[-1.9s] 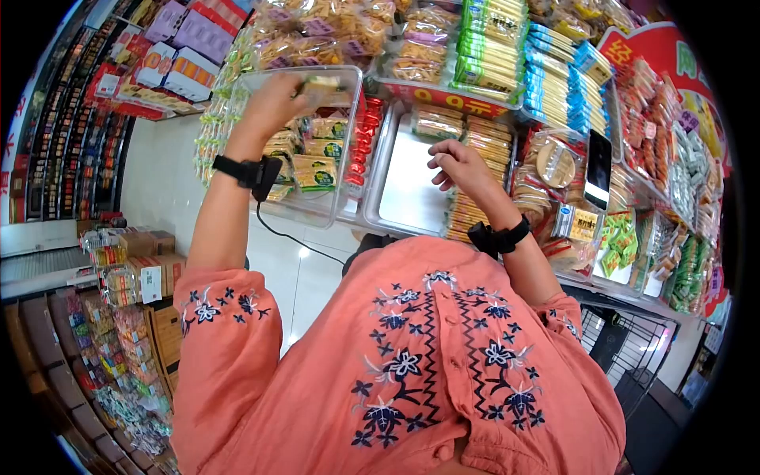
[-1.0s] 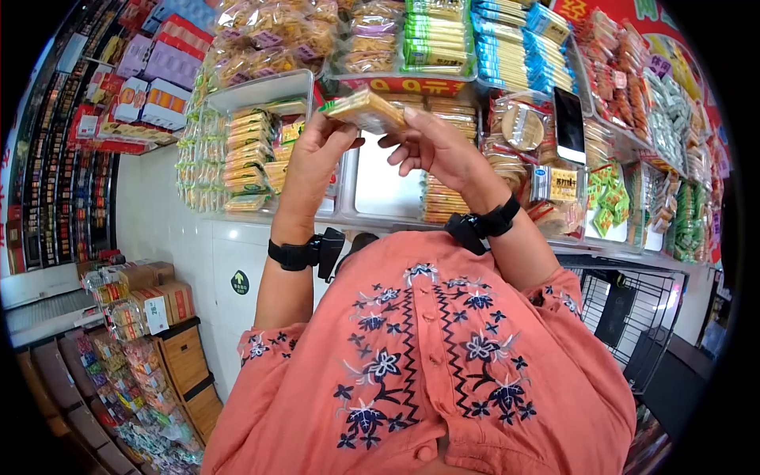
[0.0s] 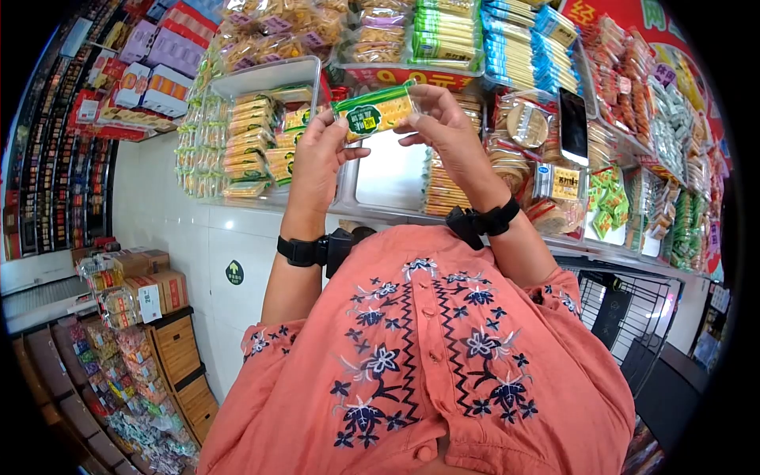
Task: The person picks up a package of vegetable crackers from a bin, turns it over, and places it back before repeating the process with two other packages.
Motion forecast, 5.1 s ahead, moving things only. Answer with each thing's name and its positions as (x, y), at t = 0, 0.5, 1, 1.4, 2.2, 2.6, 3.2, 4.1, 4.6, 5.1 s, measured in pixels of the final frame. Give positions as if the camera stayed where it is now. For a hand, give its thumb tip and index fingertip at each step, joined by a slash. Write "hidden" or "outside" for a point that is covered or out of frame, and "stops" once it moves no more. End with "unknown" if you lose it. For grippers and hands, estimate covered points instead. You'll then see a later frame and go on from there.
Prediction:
green and yellow cracker packet: (374, 113) (380, 109) (376, 103) (380, 116) (398, 119) (400, 120) (403, 116) (406, 112) stops
left hand: (341, 117)/(350, 111) (339, 100)/(350, 97) (369, 102)/(366, 92) (383, 108)/(374, 90) (379, 127)/(375, 123) (381, 127)/(377, 122) (385, 125)/(380, 115) (398, 117)/(375, 101) stops
right hand: (414, 114)/(410, 92) (421, 111)/(420, 92) (410, 118)/(411, 106) (413, 111)/(403, 105) (421, 118)/(417, 116) (426, 123)/(420, 116) (435, 121)/(429, 115) (422, 128)/(416, 122) stops

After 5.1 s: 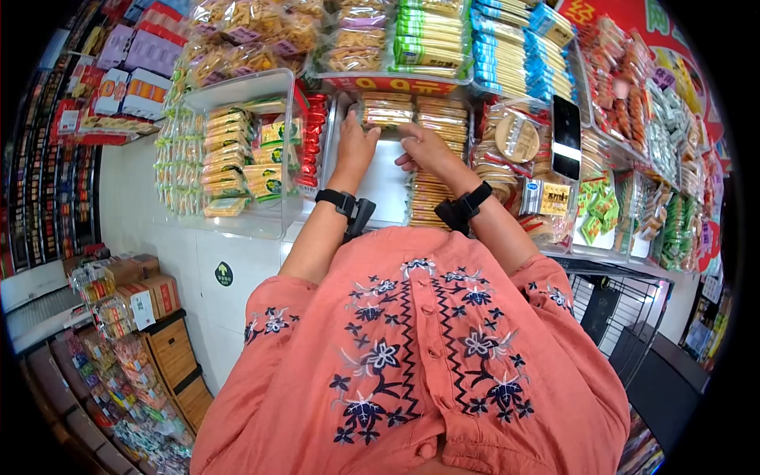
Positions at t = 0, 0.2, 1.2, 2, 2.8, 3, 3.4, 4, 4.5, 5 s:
green and yellow cracker packet: (268, 106) (268, 106) (268, 106) (268, 106) (268, 106) (268, 106) (268, 106) (270, 115) (253, 119) (350, 145)
left hand: (378, 130)/(351, 112) (375, 129)/(352, 111) (375, 125)/(350, 109) (377, 129)/(360, 123) (389, 136)/(368, 113) (352, 127)/(340, 106) (256, 108)/(252, 94) (267, 104)/(268, 101) (232, 137)/(229, 96) (313, 133)/(324, 125)
right hand: (404, 141)/(398, 130) (405, 141)/(399, 130) (406, 151)/(397, 150) (406, 151)/(397, 150) (405, 146)/(395, 145) (397, 140)/(386, 138) (380, 146)/(369, 143) (376, 146)/(366, 146) (365, 130)/(355, 130) (390, 130)/(380, 136)

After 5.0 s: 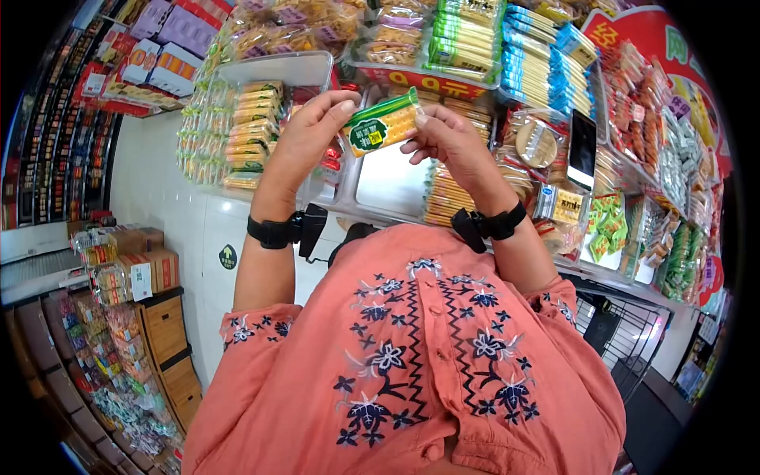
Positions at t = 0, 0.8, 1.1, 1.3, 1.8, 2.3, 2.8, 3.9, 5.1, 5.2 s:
green and yellow cracker packet: (382, 125) (394, 123) (399, 133) (402, 133) (402, 146) (396, 147) (405, 138) (412, 128) (400, 132) (400, 132)
left hand: (351, 106)/(360, 102) (373, 121)/(377, 117) (368, 115)/(371, 113) (369, 118)/(370, 115) (383, 147)/(376, 140) (380, 152)/(372, 139) (387, 143)/(380, 133) (395, 131)/(383, 119) (266, 126)/(265, 119) (263, 123)/(262, 116)
right hand: (422, 114)/(411, 120) (425, 126)/(414, 126) (425, 124)/(415, 129) (431, 121)/(421, 126) (427, 140)/(424, 133) (423, 142)/(419, 132) (435, 140)/(430, 127) (442, 136)/(437, 127) (414, 134)/(406, 131) (416, 136)/(408, 132)

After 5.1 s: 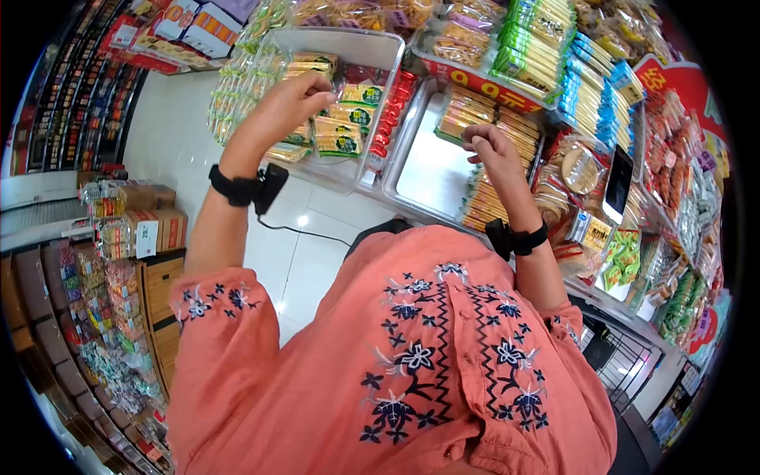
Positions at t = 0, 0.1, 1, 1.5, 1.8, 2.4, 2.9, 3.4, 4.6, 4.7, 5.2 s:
green and yellow cracker packet: (361, 94) (361, 94) (368, 95) (368, 96) (359, 83) (352, 110) (384, 120) (382, 126) (443, 150) (450, 157) (455, 168)
left hand: (330, 100)/(328, 92) (326, 95)/(323, 88) (356, 97)/(360, 82) (355, 101)/(361, 84) (348, 83)/(349, 75) (335, 97)/(350, 95) (345, 106)/(357, 100) (345, 113)/(355, 103) (428, 163)/(431, 126) (434, 171)/(439, 136) (422, 173)/(431, 154)
right hand: (476, 139)/(467, 133) (478, 141)/(469, 135) (451, 177)/(445, 170) (438, 180)/(433, 174) (449, 169)/(443, 163) (410, 109)/(398, 107) (426, 123)/(413, 118) (425, 131)/(410, 124) (458, 173)/(452, 161) (466, 177)/(462, 164) (474, 181)/(479, 163)

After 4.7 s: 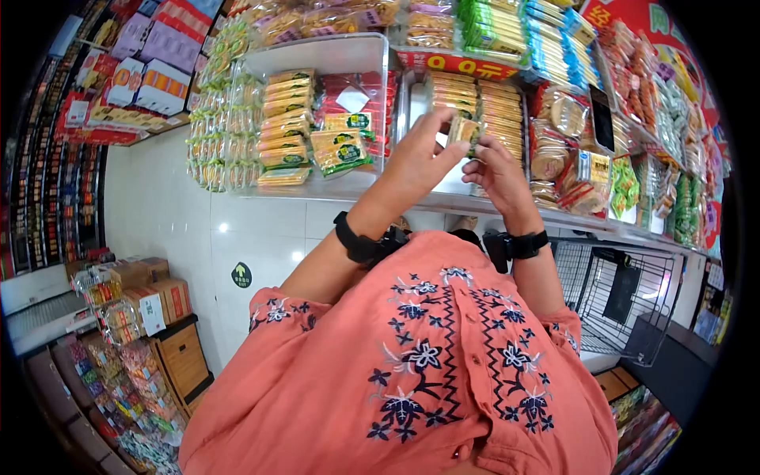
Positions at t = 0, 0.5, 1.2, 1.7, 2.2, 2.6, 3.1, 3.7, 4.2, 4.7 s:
green and yellow cracker packet: (463, 133) (467, 144) (464, 149) (467, 148) (456, 136) (455, 121) stops
left hand: (463, 146)/(455, 113) (443, 155)/(446, 135) (448, 149)/(437, 129) (450, 145)/(437, 130) (441, 138)/(430, 123) (436, 121)/(425, 111) (437, 122)/(423, 112) (476, 162)/(469, 145) (346, 143)/(345, 135) (337, 160)/(339, 151)
right hand: (481, 148)/(471, 138) (487, 151)/(485, 133) (494, 156)/(489, 148) (497, 156)/(492, 150) (480, 143)/(478, 135) (475, 130)/(472, 124) (477, 145)/(471, 141) (465, 150)/(458, 148) (450, 153)/(443, 150) (465, 160)/(457, 156)

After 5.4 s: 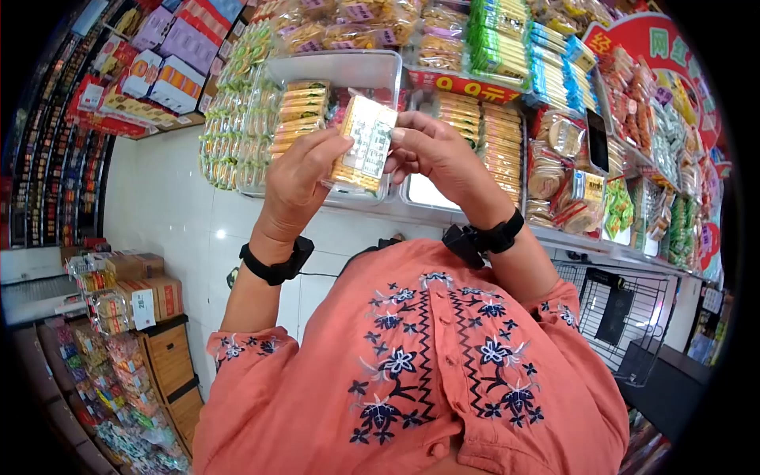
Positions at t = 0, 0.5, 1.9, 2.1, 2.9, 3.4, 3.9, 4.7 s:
green and yellow cracker packet: (362, 144) (354, 140) (367, 145) (369, 144) (368, 143) (372, 140) (383, 141) (376, 129)
left hand: (334, 163)/(347, 140) (335, 166)/(329, 134) (333, 132)/(345, 125) (325, 132)/(338, 123) (323, 137)/(339, 132) (336, 138)/(348, 133) (380, 166)/(378, 153) (378, 144)/(386, 142)
right hand: (398, 131)/(386, 132) (387, 129)/(386, 124) (379, 158)/(367, 170) (384, 155)/(369, 169) (386, 150)/(371, 168) (393, 141)/(382, 159) (409, 125)/(397, 136) (424, 128)/(409, 139)

